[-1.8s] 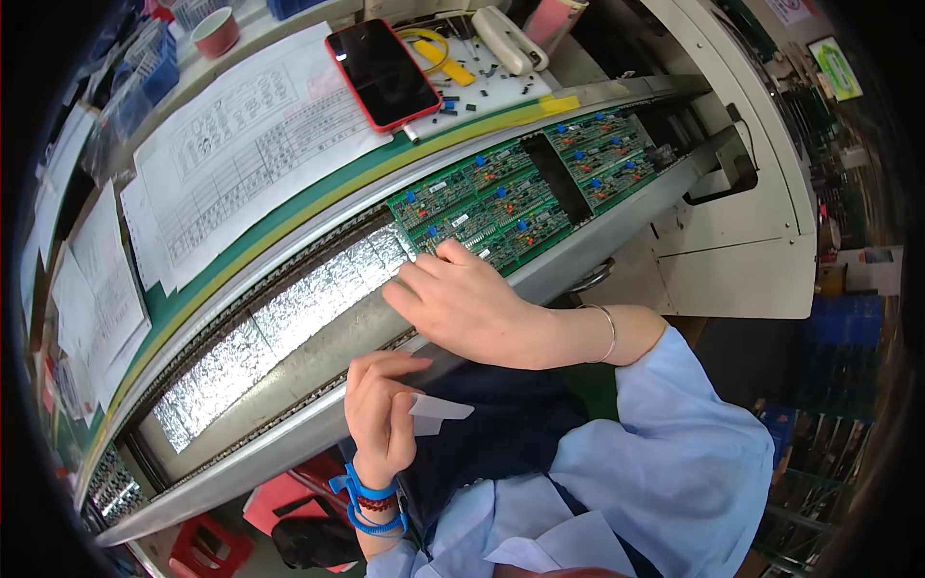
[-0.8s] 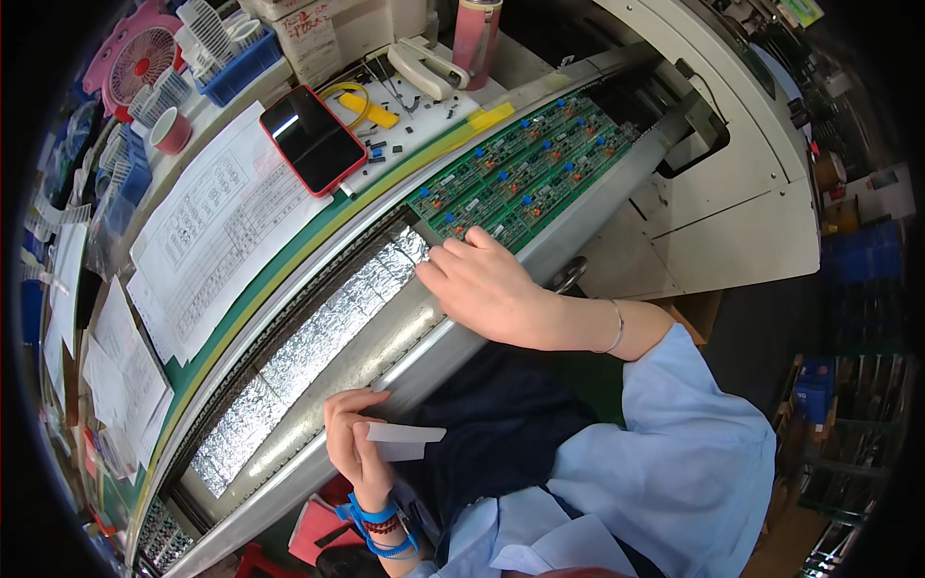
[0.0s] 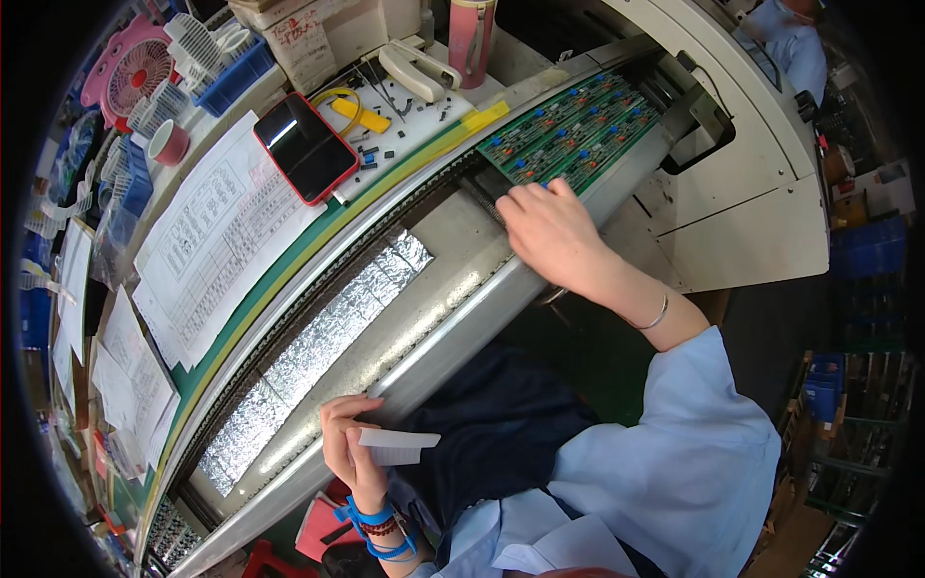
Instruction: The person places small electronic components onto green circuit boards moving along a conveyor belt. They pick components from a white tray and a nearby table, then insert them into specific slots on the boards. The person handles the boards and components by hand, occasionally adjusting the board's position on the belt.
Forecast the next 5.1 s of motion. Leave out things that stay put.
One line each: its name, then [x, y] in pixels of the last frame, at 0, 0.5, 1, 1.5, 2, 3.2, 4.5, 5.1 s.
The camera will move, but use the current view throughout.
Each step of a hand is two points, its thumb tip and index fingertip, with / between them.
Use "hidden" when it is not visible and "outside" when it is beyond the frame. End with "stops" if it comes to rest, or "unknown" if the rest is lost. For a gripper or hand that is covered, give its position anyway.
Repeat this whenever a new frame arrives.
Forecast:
green circuit board panel: [543, 146] [610, 99] [626, 72] hidden hidden hidden hidden hidden
green circuit board panel: [613, 111] [649, 84] hidden hidden hidden hidden hidden hidden
cream stapler: [416, 71] [416, 71] [416, 71] [405, 63] [351, 82] [357, 100] stops
left hand: [356, 429]/[371, 434] [356, 427]/[372, 431] [359, 427]/[375, 431] [364, 421]/[378, 427] [368, 424]/[380, 432] [383, 416]/[392, 417] [379, 417]/[383, 419] [373, 422]/[386, 423]
right hand: [516, 227]/[512, 216] [582, 153]/[589, 142] [614, 105]/[620, 92] [406, 87]/[427, 51] [357, 106]/[378, 64] [414, 42]/[419, 43] [334, 268]/[325, 266] [335, 270]/[323, 271]

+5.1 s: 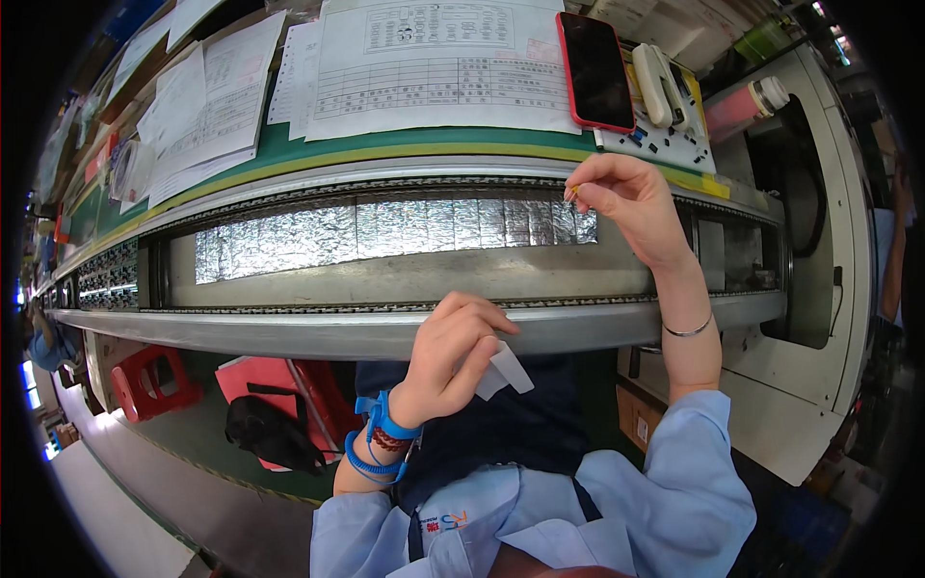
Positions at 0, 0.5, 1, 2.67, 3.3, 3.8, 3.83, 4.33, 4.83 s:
white label sheet: [504, 370] [506, 371] [504, 370] [553, 324] stops
small yellow electronic component: [572, 192] [568, 198] [570, 204] [536, 283] [535, 283] [535, 283] [535, 283] [537, 284] hidden
left hand: [491, 342]/[493, 349] [492, 343]/[490, 349] [494, 343]/[492, 350] [510, 304]/[519, 299] stops
right hand: [581, 194]/[567, 183] [577, 203]/[565, 190] [579, 208]/[569, 196] [541, 291]/[537, 279] unknown

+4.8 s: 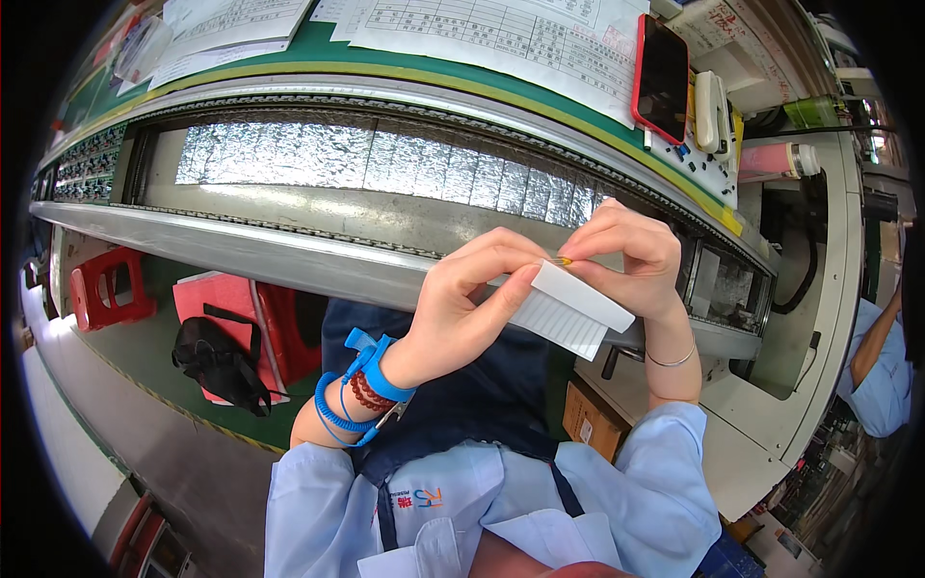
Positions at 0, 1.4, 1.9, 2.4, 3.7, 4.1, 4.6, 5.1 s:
white label sheet: [574, 308] [542, 307] [540, 303] [537, 303] [553, 315] stops
left hand: [535, 274]/[545, 274] [506, 271]/[515, 275] [506, 268]/[514, 272] [505, 267]/[513, 271] [516, 280]/[532, 280] [518, 280]/[533, 280] [517, 278]/[530, 281] [515, 276]/[524, 279]

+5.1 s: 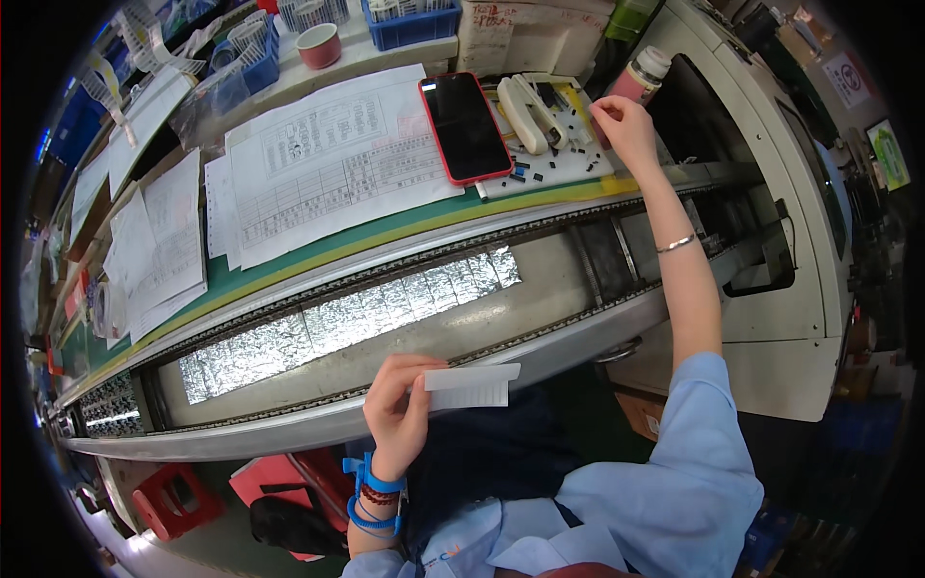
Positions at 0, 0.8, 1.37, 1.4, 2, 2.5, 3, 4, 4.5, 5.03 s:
green circuit board panel: [120, 406] [120, 406] [120, 406] [120, 406] [120, 406] [120, 406] [120, 406] [120, 406] [141, 391] [173, 382]
white label sheet: [471, 386] [470, 385] [476, 384] [479, 383] [480, 384] [484, 387] [421, 392] [409, 391] [420, 389] [417, 398]
left hand: [427, 375]/[437, 372] [426, 375]/[436, 372] [432, 374]/[446, 372] [434, 373]/[447, 371] [454, 365]/[454, 363] [458, 371]/[458, 368] [373, 381]/[385, 377] [141, 447]/[135, 445] [123, 419]/[122, 416] [145, 418]/[145, 411]
right hand: [593, 107]/[595, 107] [583, 98]/[581, 95] [698, 315]/[691, 312] [686, 317]/[678, 313] [619, 294]/[606, 293] [697, 310]/[690, 309] [495, 343]/[476, 321] [407, 395]/[396, 376] [417, 384]/[403, 375] [415, 390]/[399, 384]

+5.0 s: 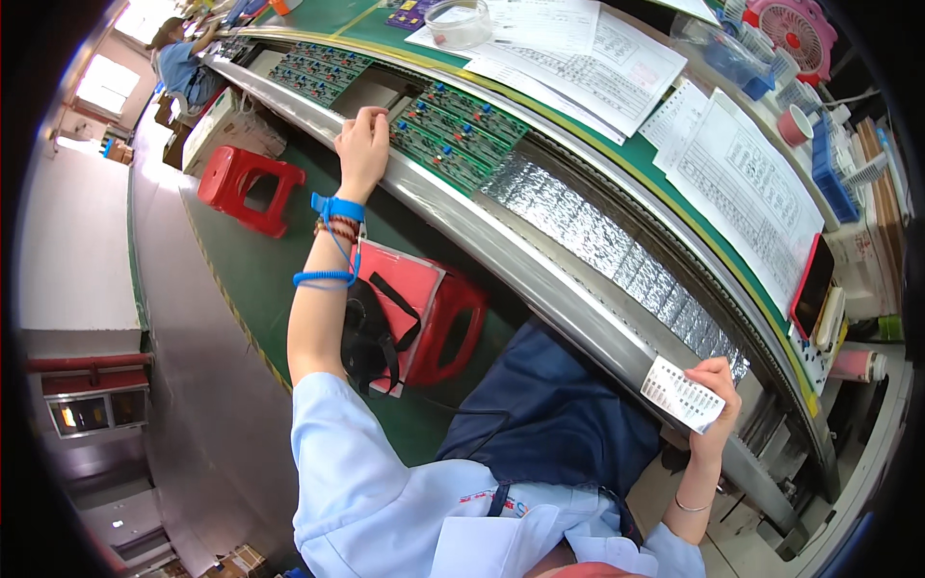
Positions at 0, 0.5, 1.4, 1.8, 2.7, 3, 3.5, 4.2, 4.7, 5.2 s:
green circuit board panel: [458, 136] [589, 234] [707, 352] stops
white label sheet: [682, 394] [678, 415] [667, 430] [658, 420] [654, 414] [654, 414] [660, 414] [668, 415] [668, 430] [665, 427]
left hand: [379, 120]/[382, 115] [521, 224]/[523, 204] [653, 426]/[661, 412] [660, 425]/[671, 411] [668, 425]/[674, 419] [671, 425]/[669, 420] [673, 424]/[676, 417] [679, 430]/[678, 422] [674, 449]/[672, 438] [672, 442]/[671, 434]
right hand: [685, 389]/[684, 375] [679, 412]/[687, 399] [677, 442]/[689, 413] [672, 432]/[684, 418] [676, 431]/[678, 429] [677, 432]/[676, 431] [680, 434]/[687, 431] [686, 449]/[703, 427] [693, 458]/[697, 455] [741, 412]/[760, 402]

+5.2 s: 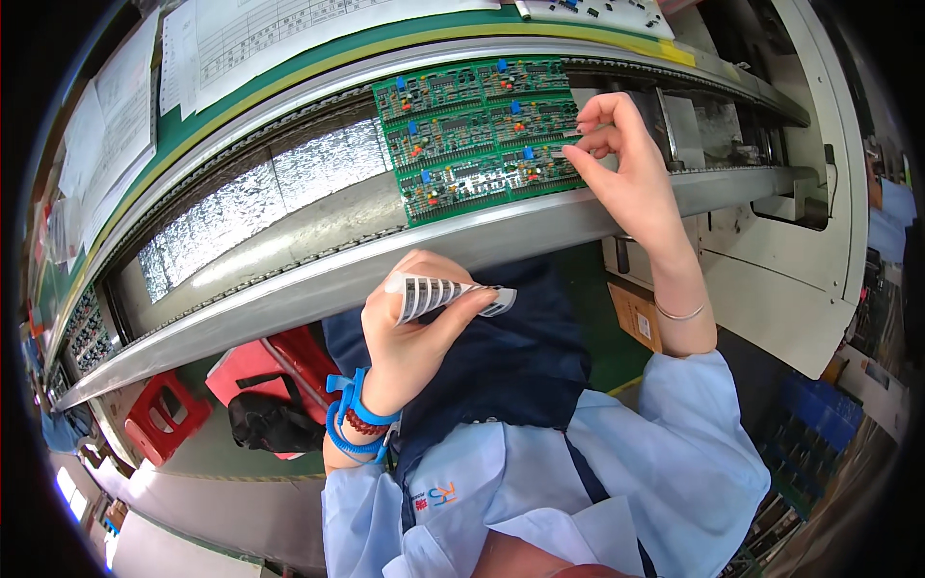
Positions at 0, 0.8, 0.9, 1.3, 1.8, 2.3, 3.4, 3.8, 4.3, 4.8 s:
white label sheet: [452, 296] [436, 298] [437, 300] [446, 298] [460, 272] [479, 275] stops
left hand: [488, 295]/[468, 296] [469, 295]/[468, 287] [470, 296]/[468, 288] [467, 297]/[436, 269] [456, 270]/[447, 246] [481, 273]/[472, 262] [476, 279]/[469, 268] [476, 273]/[470, 262] [491, 265]/[477, 261] [481, 267]/[467, 266]
right hand: [571, 153]/[582, 119] [577, 107]/[595, 87] [579, 110]/[595, 89] [578, 70]/[585, 63] [580, 92]/[585, 77] [531, 282]/[535, 267] [587, 116]/[599, 107] [580, 110]/[595, 105] [537, 269]/[545, 252] [595, 73]/[606, 66]

